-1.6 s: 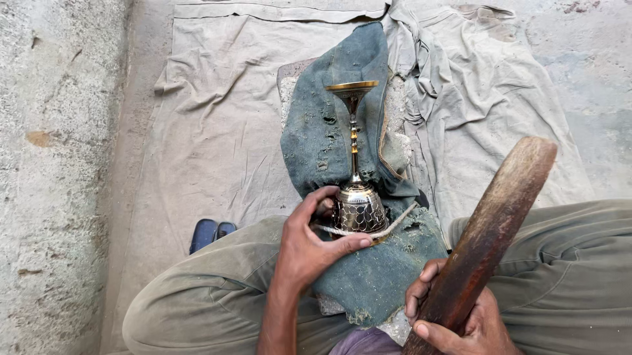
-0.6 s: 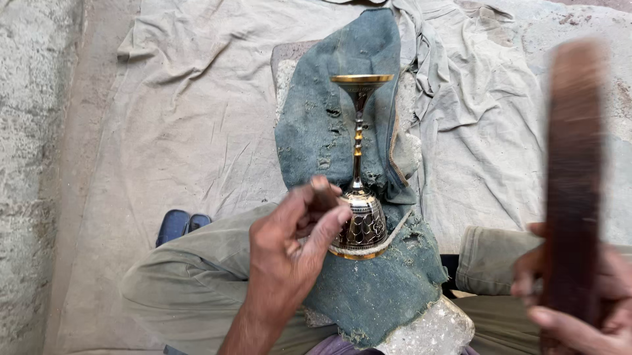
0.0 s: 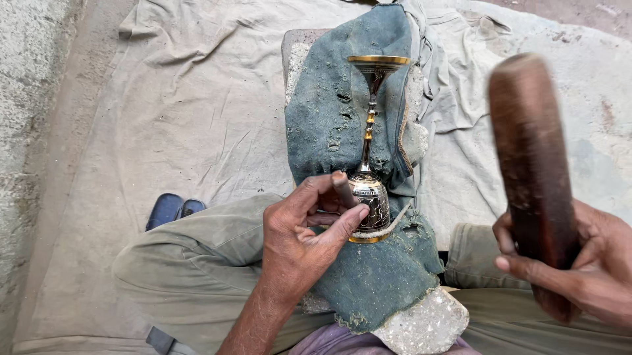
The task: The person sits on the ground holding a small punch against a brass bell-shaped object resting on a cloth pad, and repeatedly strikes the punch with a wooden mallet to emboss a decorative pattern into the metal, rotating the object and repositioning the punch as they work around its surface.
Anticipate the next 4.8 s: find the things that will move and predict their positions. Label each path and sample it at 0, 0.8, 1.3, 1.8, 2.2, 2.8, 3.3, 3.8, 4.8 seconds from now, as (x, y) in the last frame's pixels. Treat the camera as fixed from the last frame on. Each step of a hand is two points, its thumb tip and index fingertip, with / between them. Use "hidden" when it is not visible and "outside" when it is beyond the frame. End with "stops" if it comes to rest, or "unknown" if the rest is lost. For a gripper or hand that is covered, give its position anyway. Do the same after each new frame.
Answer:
wooden mallet stick: (536, 182) (485, 147) (522, 126) (498, 156) (503, 149) (502, 114) (471, 112) (534, 55) (496, 70)
small metal punch: (345, 190) (373, 190) (375, 188) (375, 187) (375, 185) (352, 175) (358, 169) (361, 166) (363, 166)
left hand: (362, 210)/(348, 173) (377, 213)/(371, 169) (378, 214)/(373, 171) (380, 213)/(375, 169) (379, 211)/(373, 167) (369, 200)/(357, 156) (369, 195)/(351, 152) stops
right hand: (504, 265)/(515, 233) (545, 179)/(531, 141) (559, 179)/(546, 146) (556, 182)/(547, 142) (555, 173)/(548, 133) (556, 161)/(549, 131) (543, 143)/(526, 100) (541, 133)/(527, 101) (540, 151)/(528, 130)

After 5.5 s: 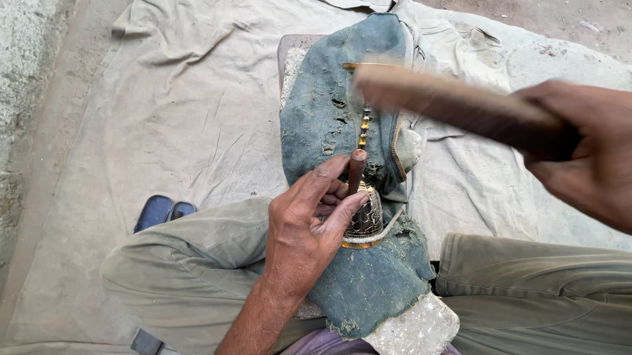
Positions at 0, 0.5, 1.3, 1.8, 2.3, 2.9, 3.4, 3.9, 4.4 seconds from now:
wooden mallet stick: (464, 108) (468, 133) (472, 121) (476, 123) (582, 178) (470, 162) (465, 183) (545, 118) (580, 117)
small metal punch: (357, 173) (356, 174) (355, 174) (324, 177) (358, 199) (364, 199) (369, 202) stops
left hand: (366, 199)/(350, 154) (364, 202)/(349, 155) (363, 200)/(346, 154) (348, 201)/(324, 158) (370, 221)/(358, 184) stops
right hand: (525, 151)/(515, 128) (545, 151)/(534, 127) (531, 144)/(512, 113) (537, 168)/(531, 137) (517, 216)/(533, 189) (507, 215)/(490, 140) (503, 216)/(483, 153) (592, 173)/(568, 158) (532, 209)/(524, 166)

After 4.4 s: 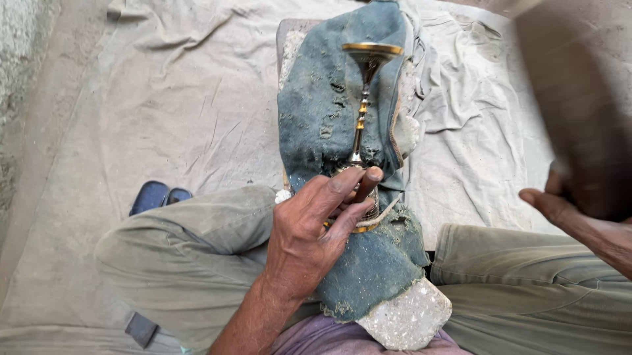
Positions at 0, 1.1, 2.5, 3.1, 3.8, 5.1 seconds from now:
wooden mallet stick: (578, 108) (614, 187) (452, 141) (418, 101) (455, 112) (506, 101)
small metal punch: (367, 185) (370, 187) (345, 183) (346, 178) stops
left hand: (366, 207)/(359, 168) (365, 209)/(363, 170) (357, 199)/(339, 165) (358, 201)/(342, 165) stops
right hand: (526, 200)/(520, 157) (523, 215)/(514, 157) (546, 141)/(504, 109) (496, 147)/(477, 104) (521, 162)/(505, 122) (526, 158)/(529, 121)

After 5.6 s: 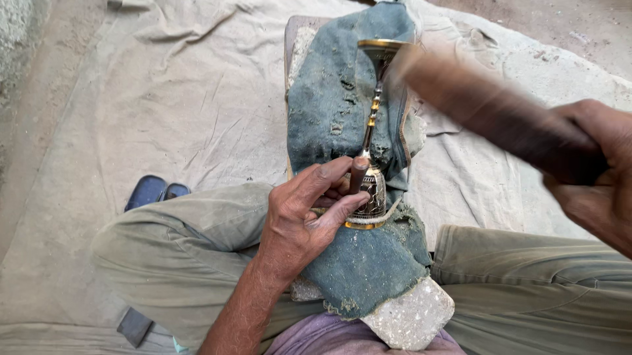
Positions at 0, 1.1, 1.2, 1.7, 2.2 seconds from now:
wooden mallet stick: (499, 116) (493, 142) (488, 129) (518, 95) (480, 134)
right hand: (542, 168)/(534, 134) (550, 177)/(540, 142) (547, 175)/(538, 137) (541, 152)/(553, 118) (548, 163)/(545, 127)

